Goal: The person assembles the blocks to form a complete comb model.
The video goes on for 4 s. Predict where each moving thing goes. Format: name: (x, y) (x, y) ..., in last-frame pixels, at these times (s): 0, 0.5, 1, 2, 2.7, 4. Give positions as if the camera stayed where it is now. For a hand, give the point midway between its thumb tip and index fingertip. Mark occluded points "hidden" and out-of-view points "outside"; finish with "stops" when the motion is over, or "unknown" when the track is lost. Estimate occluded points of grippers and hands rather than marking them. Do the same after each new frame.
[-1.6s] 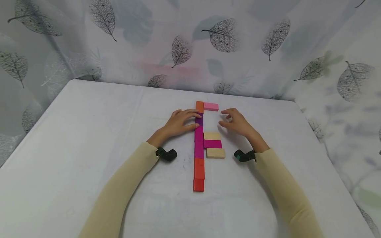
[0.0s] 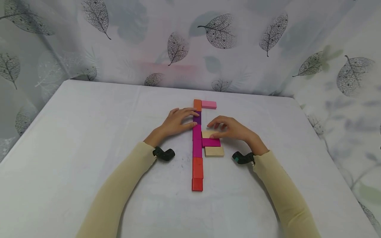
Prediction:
natural wood block: (210, 134) (210, 133) (210, 133) (212, 130) (212, 123) (209, 119)
right hand: (212, 132) (212, 132) (211, 133) (212, 131) (212, 124) (210, 119)

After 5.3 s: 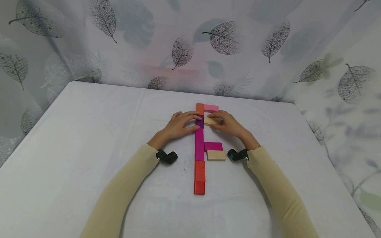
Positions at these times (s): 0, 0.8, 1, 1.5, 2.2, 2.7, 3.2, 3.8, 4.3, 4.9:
right hand: (211, 121) (215, 122) (216, 123) (218, 125) (220, 130) (220, 134) (217, 138) (215, 146) stops

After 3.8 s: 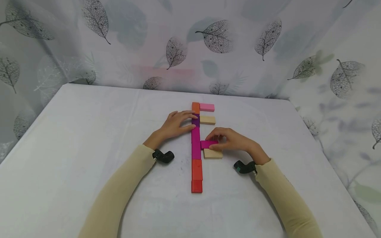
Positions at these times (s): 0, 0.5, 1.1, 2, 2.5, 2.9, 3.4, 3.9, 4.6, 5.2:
magenta block: (209, 145) (209, 144) (210, 143) (209, 137) stops
right hand: (211, 145) (211, 144) (212, 144) (211, 140) (210, 137) (210, 137) (209, 136) (211, 135) (216, 135) (219, 142)

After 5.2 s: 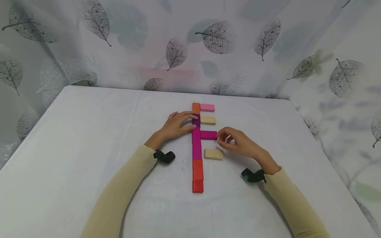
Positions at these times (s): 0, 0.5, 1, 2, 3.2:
right hand: (219, 142) (217, 150) (216, 156) (213, 153) (212, 154)

